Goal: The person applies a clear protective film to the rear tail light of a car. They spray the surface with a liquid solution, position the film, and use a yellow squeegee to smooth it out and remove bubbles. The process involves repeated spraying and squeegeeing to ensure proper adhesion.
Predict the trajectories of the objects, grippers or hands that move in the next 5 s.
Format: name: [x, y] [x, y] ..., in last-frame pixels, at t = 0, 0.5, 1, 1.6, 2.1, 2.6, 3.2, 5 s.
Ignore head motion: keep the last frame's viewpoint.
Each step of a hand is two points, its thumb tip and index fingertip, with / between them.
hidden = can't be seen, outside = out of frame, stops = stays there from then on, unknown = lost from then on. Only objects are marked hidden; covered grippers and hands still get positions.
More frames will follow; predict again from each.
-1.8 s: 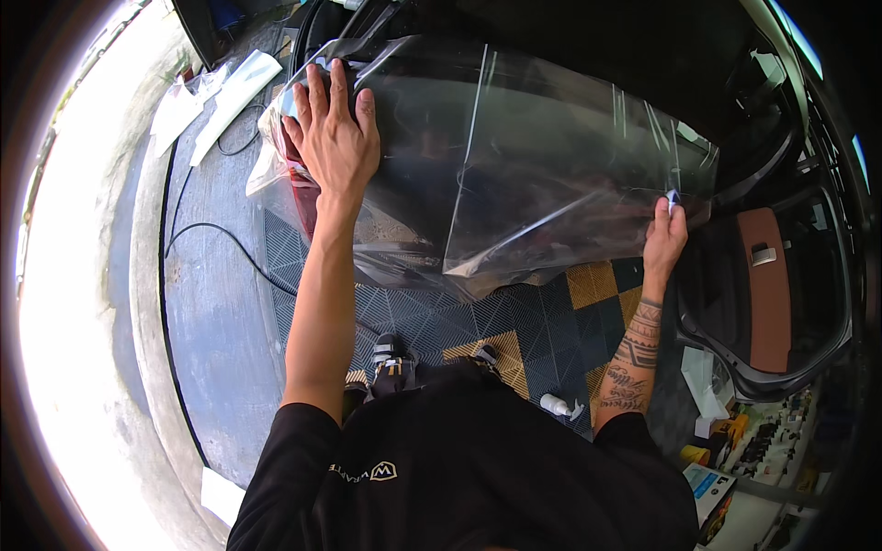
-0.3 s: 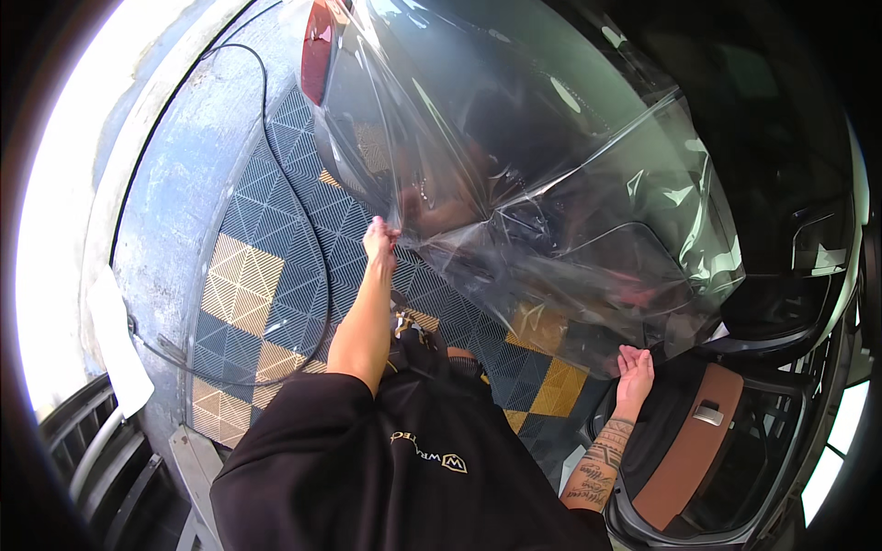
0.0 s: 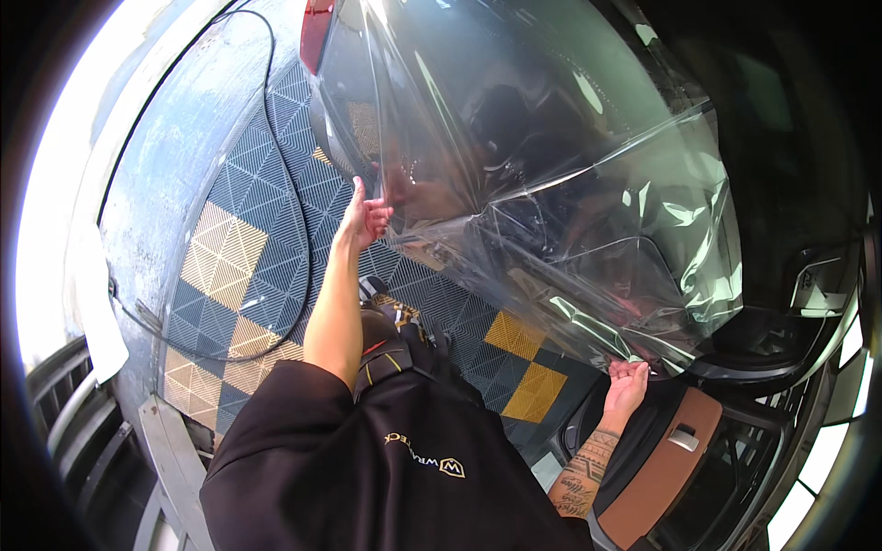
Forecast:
clear protective film sheet: [517, 200] [530, 209] [553, 214] [644, 265] [625, 247] [623, 242] [608, 247] [668, 292]
clear backing liner piece: hidden hidden hidden hidden [745, 352] [716, 350] [657, 340] [506, 393]
left hand: [355, 178]/[383, 203] [338, 171]/[351, 170] [336, 165]/[336, 162] [644, 207]/[643, 170] [680, 209]/[707, 194] [679, 208]/[698, 161] [676, 187]/[691, 138] [711, 251]/[733, 235]
right hand: [647, 364]/[634, 366] [666, 362]/[645, 367] [702, 405]/[699, 401] [731, 315]/[741, 311] [710, 198]/[720, 197] [683, 341]/[687, 344] [618, 342]/[618, 346] [537, 421]/[525, 430]

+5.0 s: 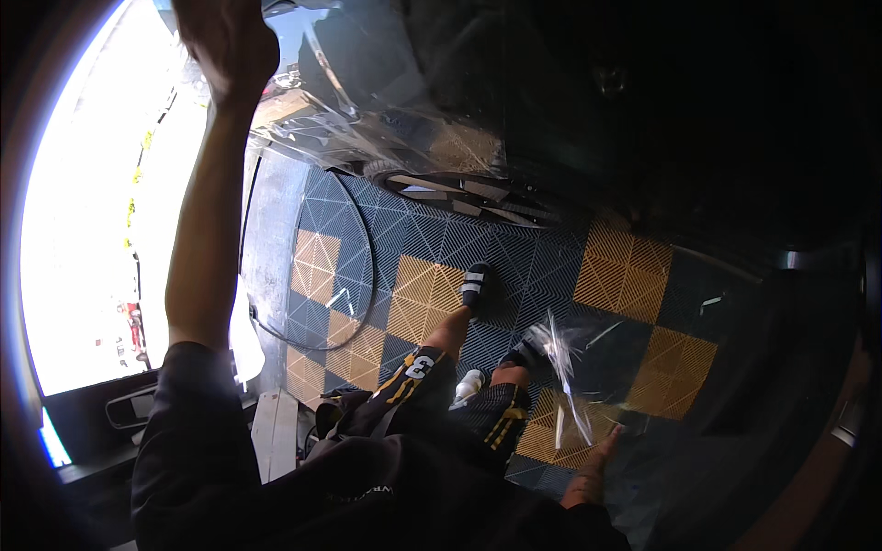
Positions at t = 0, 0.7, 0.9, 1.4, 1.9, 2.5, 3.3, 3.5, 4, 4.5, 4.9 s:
clear protective film sheet: [400, 90] [370, 183] [370, 183] [388, 157] [484, 91] [379, 96] [496, 138] stops
clear backing liner piece: [572, 379] [544, 430] stops
white spray bottle: hidden hidden hidden [530, 414] [530, 414] [530, 414] [530, 414] [550, 417] outside outside outside
right hand: [618, 424]/[608, 434] [476, 283]/[474, 277] [442, 255]/[445, 237] [425, 240]/[425, 240] [417, 208]/[418, 209] [434, 364]/[437, 361] [548, 424]/[556, 432] [555, 408]/[564, 411] outside unknown

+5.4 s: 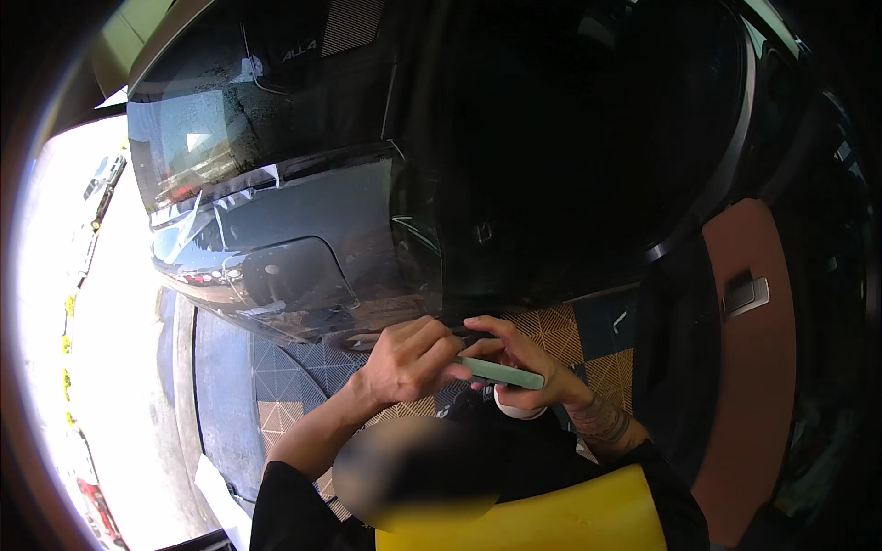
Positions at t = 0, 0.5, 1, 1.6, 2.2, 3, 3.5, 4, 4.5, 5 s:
clear protective film sheet: [303, 248] [305, 238] [285, 243] [271, 278] [322, 315] [345, 227] [345, 227] [345, 227] [345, 227] [319, 236]
white spray bottle: [513, 390] [576, 301] [599, 263] [562, 227] [567, 221] [594, 233] [525, 326] [342, 399] [279, 367] [201, 373]
left hand: [478, 372]/[458, 347] [466, 196]/[448, 182] [409, 175]/[403, 172] [406, 261]/[405, 250] [353, 281]/[351, 285] [366, 149]/[347, 133] [429, 359]/[402, 344] [313, 483]/[305, 476] [156, 320]/[165, 318] [169, 206]/[184, 209]
right hand: [504, 396]/[471, 321] [551, 319]/[514, 269] [567, 255]/[530, 215] [529, 192]/[491, 167] [509, 199]/[473, 179] [567, 209]/[532, 174] [505, 326]/[465, 317] [373, 380]/[339, 365] [322, 380]/[310, 357] [253, 386]/[248, 362]

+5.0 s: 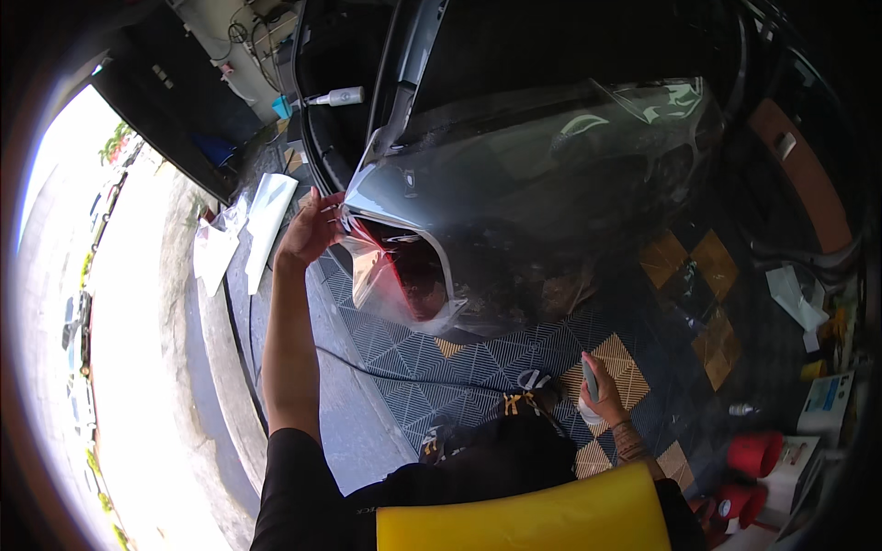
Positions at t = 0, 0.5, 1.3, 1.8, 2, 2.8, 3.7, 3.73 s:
clear protective film sheet: [517, 207] [539, 204] [580, 280] [573, 250] [565, 237] [542, 194] [608, 171] [608, 171]
white spray bottle: [590, 397] [498, 479] [342, 488] [312, 464] [323, 462] [536, 538] [721, 442] [721, 439]
yellow squeegee: [524, 517] [524, 517] [524, 517] [524, 517] [524, 517] [524, 517] [745, 311] [742, 314]
left hand: [314, 188]/[346, 192] [311, 181]/[325, 176] [458, 436]/[460, 421] [401, 391]/[407, 375] [332, 304]/[340, 305] [308, 175]/[315, 154] [801, 305]/[799, 323] [796, 305]/[794, 327]
right hand: [588, 387]/[587, 354] [493, 470]/[503, 439] [348, 469]/[362, 458] [314, 436]/[313, 426] [327, 430]/[331, 415] [570, 544]/[572, 543] [732, 450]/[730, 449] [733, 449]/[730, 447]

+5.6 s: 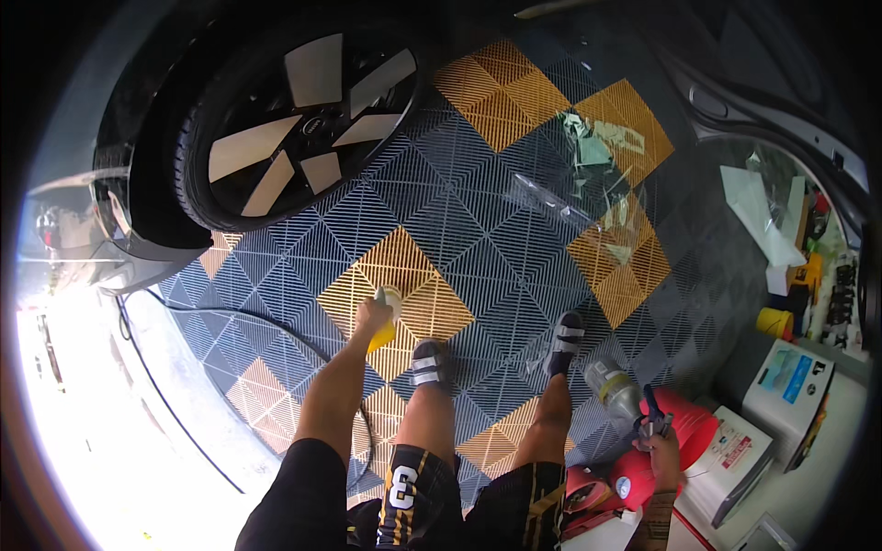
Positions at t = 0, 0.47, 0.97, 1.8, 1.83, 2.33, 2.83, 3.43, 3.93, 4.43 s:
clear protective film sheet: [69, 207] [69, 207] [69, 207] [69, 207] [69, 207] [121, 151] [89, 202] [80, 197] hidden hidden
white spray bottle: [387, 300] [378, 316] stops
yellow squeegee: [382, 335] [206, 478] hidden hidden hidden hidden hidden hidden hidden hidden
grey spray bottle with yellow band: [622, 397] [703, 498] hidden hidden hidden hidden hidden hidden hidden hidden
left hand: [397, 311]/[388, 303] [223, 397]/[249, 405] unknown
right hand: [655, 439]/[655, 421] [784, 532]/[824, 406] unknown

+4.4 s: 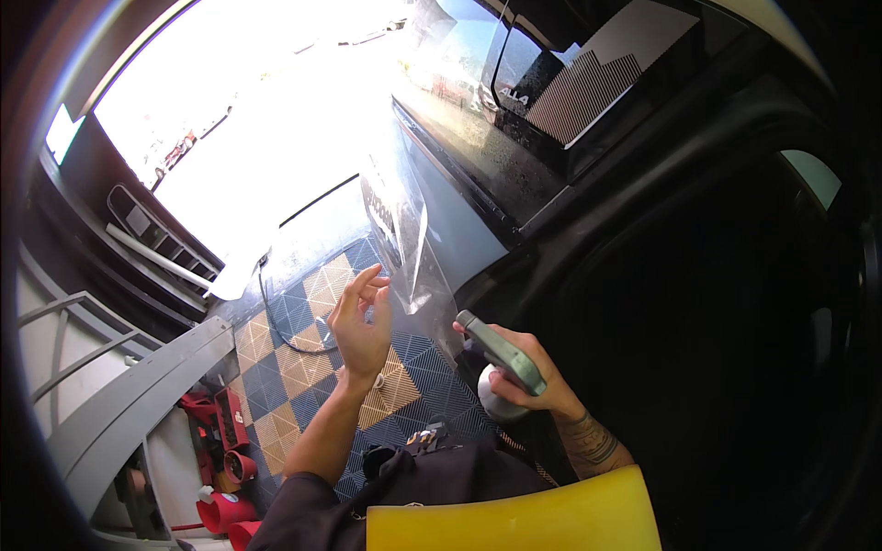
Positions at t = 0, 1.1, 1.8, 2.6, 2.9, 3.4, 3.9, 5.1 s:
clear protective film sheet: [404, 241] [395, 247] [388, 306] [400, 253] [402, 258] [397, 266] [376, 281] [377, 273]
grey spray bottle with yellow band: [502, 386] [474, 377] [525, 402] [508, 423] [497, 422] [504, 423] [494, 401] [504, 395]
left hand: [380, 287]/[379, 268] [395, 313]/[398, 300] [400, 276]/[373, 270] [420, 295]/[407, 290] [420, 298]/[417, 294] [385, 282]/[385, 287] [329, 211]/[326, 240] [348, 200]/[345, 219]
right hand: [493, 384]/[472, 337] [436, 360]/[413, 339] [530, 382]/[515, 338] [527, 401]/[532, 360] [516, 400]/[522, 357] [519, 404]/[518, 362] [485, 382]/[475, 345] [487, 355]/[487, 330]

